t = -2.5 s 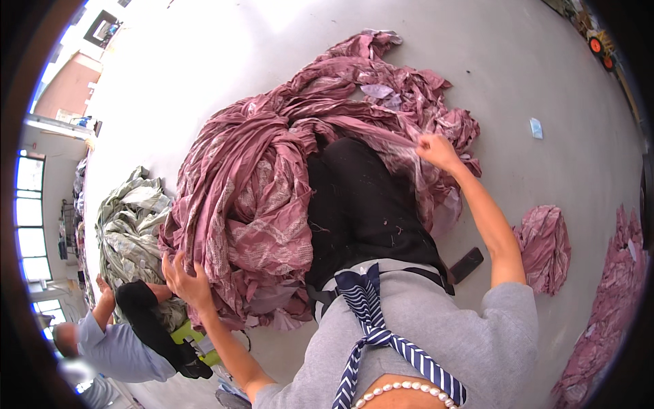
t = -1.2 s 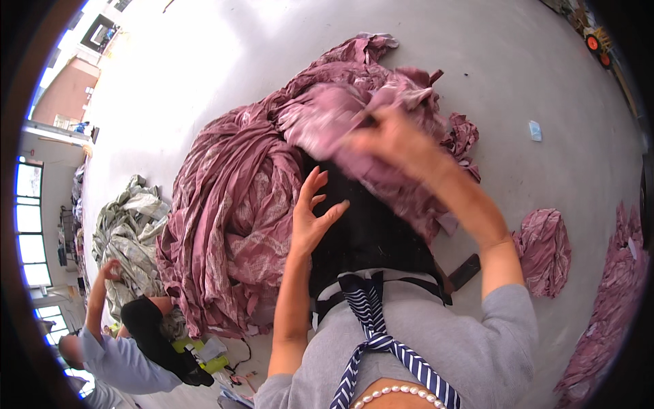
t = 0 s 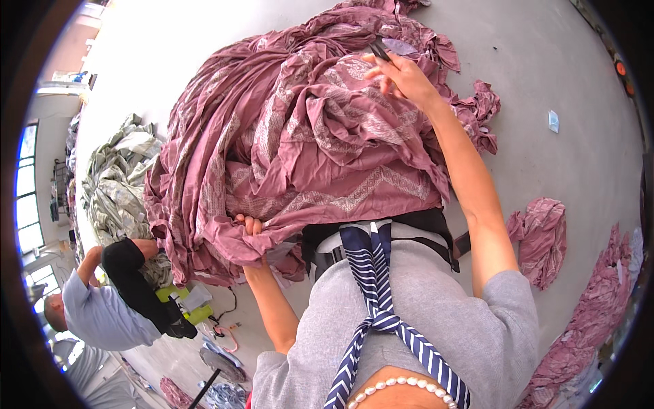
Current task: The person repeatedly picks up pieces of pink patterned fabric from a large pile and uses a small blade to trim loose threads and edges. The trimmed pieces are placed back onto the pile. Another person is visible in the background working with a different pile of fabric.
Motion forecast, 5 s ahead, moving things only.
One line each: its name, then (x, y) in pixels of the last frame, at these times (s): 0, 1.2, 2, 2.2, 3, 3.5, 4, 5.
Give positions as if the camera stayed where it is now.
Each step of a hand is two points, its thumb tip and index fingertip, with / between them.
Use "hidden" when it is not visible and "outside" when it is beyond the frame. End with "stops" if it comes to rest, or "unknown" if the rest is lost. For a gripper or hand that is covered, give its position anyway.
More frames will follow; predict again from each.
small thread snips: (381, 53) (414, 110) (427, 117) (426, 114) (403, 121) (384, 133) (365, 139) (395, 148)
left hand: (222, 223)/(237, 216) (230, 201)/(215, 194) (361, 182)/(363, 169) (365, 170)/(359, 159) (328, 159)/(330, 159) (332, 151)/(318, 156) (328, 162)/(326, 163) (317, 155)/(301, 162)
right hand: (372, 66)/(366, 68) (397, 121)/(399, 114) (407, 127)/(406, 137) (406, 118)/(406, 129) (388, 121)/(397, 118) (377, 144)/(388, 124) (366, 149)/(380, 130) (375, 152)/(380, 142)

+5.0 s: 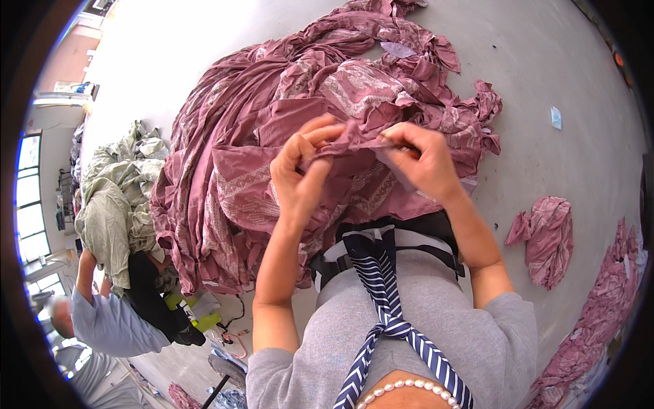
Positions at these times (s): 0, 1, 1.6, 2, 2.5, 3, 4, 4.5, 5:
pink patterned garment: (345, 153) (350, 148) (348, 148) (348, 148) (347, 148) (351, 155) (367, 149) (378, 145) (375, 148)
small thread snips: (401, 146) (410, 95) (412, 126) (398, 142) (391, 143) (452, 110) (312, 198) (332, 177) (424, 146)
left hand: (325, 154)/(311, 161) (359, 164)/(359, 152) (359, 162)/(356, 153) (354, 160)/(350, 148) (359, 164)/(354, 153) (332, 168)/(326, 157) (362, 142)/(355, 134) (368, 114)/(369, 119) (384, 143)/(387, 147)
right hand: (381, 151)/(385, 141) (390, 107)/(399, 96) (382, 126)/(391, 120) (392, 149)/(402, 139) (385, 151)/(394, 138) (441, 114)/(442, 106) (322, 188)/(315, 177) (363, 198)/(352, 174) (401, 147)/(412, 132)

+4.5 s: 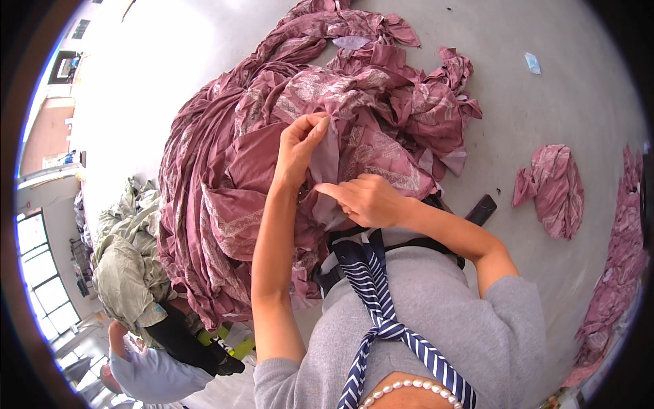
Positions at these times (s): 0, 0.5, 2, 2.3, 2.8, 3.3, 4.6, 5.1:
pink patterned garment: (342, 148) (333, 156) (333, 151) (332, 151) (333, 151) (336, 150) (326, 171) (338, 173)
small thread snips: (306, 192) (381, 139) (373, 150) (371, 141) (372, 147) (421, 99) (338, 232) (378, 119)
left hand: (324, 121)/(328, 125) (340, 148)/(346, 150) (326, 139)/(335, 132) (330, 141)/(339, 138) (328, 142)/(335, 138) (311, 154)/(317, 161) (298, 170)/(283, 148) (335, 234)/(343, 227)
right hand: (342, 203)/(323, 185) (357, 147)/(364, 130) (367, 155)/(377, 137) (369, 145)/(377, 136) (364, 153)/(372, 141) (412, 105)/(406, 107) (350, 228)/(347, 219) (361, 129)/(357, 134)

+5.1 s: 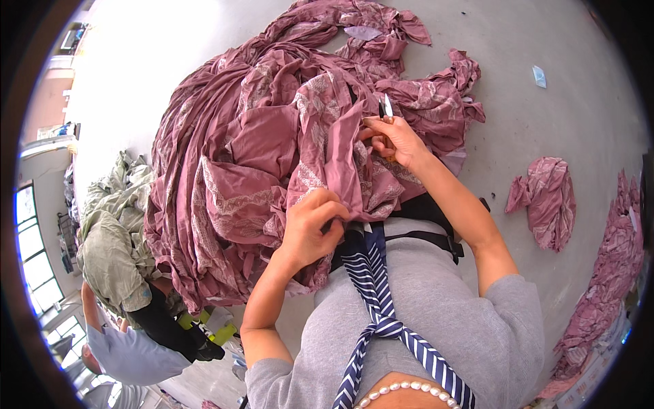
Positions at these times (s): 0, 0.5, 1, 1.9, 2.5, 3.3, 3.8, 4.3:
pink patterned garment: (342, 158) (332, 160) (333, 167) (341, 169) (354, 164) (309, 176) (310, 168) (317, 170)
small thread snips: (386, 109) (373, 107) (357, 129) (372, 101) (428, 101) (338, 162) (332, 152) (358, 149)
left hand: (335, 221)/(345, 214) (339, 230)/(345, 221) (322, 145)/(311, 129) (323, 148)/(319, 149) (338, 179)/(326, 169) (296, 150)/(292, 143) (299, 137)/(271, 117) (302, 141)/(283, 142)
right hand: (369, 117)/(363, 122) (352, 118)/(365, 117) (335, 139)/(350, 136) (349, 117)/(351, 114) (393, 104)/(394, 104) (325, 168)/(322, 147) (320, 155)/(323, 144) (341, 162)/(348, 134)

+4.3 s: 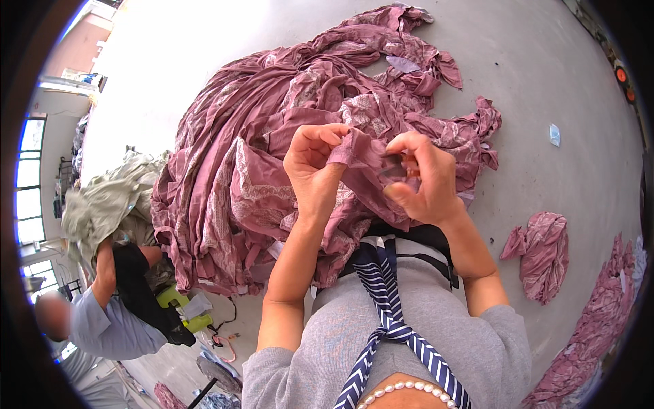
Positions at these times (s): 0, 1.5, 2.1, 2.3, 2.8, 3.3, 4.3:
pink patterned garment: (358, 174) (375, 172) (386, 167) (385, 169) (385, 171) (385, 177) (373, 184)
small thread snips: (399, 164) (427, 138) (427, 131) (424, 138) (418, 145) (413, 151) (403, 161)
left hand: (349, 145)/(332, 142) (351, 146)/(361, 142) (376, 160)/(380, 148) (374, 157)/(381, 150) (380, 161)/(386, 160) (385, 163)/(391, 160) (395, 177)/(403, 168)
right hand: (382, 171)/(393, 149) (404, 141)/(408, 141) (410, 128)/(417, 126) (415, 146)/(429, 129) unknown

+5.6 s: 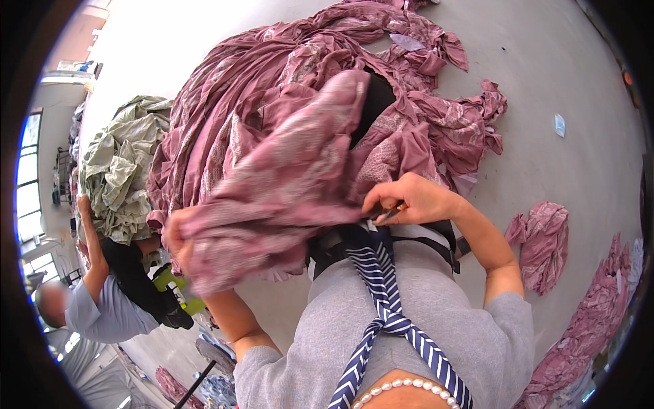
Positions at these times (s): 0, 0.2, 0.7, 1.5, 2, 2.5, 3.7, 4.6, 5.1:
pink patterned garment: (307, 179) (296, 185) (283, 183) (347, 136) (315, 200) (325, 177) (360, 168) (350, 187) (353, 172)
small thread snips: (386, 216) (386, 219) (342, 169) (375, 183) (391, 190) (401, 178) (378, 115) (364, 167) (380, 129)
left hand: (194, 234)/(184, 212) (162, 223)/(154, 208) (167, 210)/(157, 192) (309, 193)/(302, 165) (258, 253)/(258, 231) (223, 127)/(232, 131) (395, 235)/(398, 207) (331, 136)/(336, 132) (321, 146)/(327, 136)
right hand: (379, 226)/(370, 209) (380, 235)/(375, 223) (318, 192)/(311, 143) (395, 85)/(389, 78) (391, 204)/(383, 188) (408, 191)/(398, 169) (370, 120)/(354, 127) (361, 167)/(351, 147) (369, 136)/(375, 127)

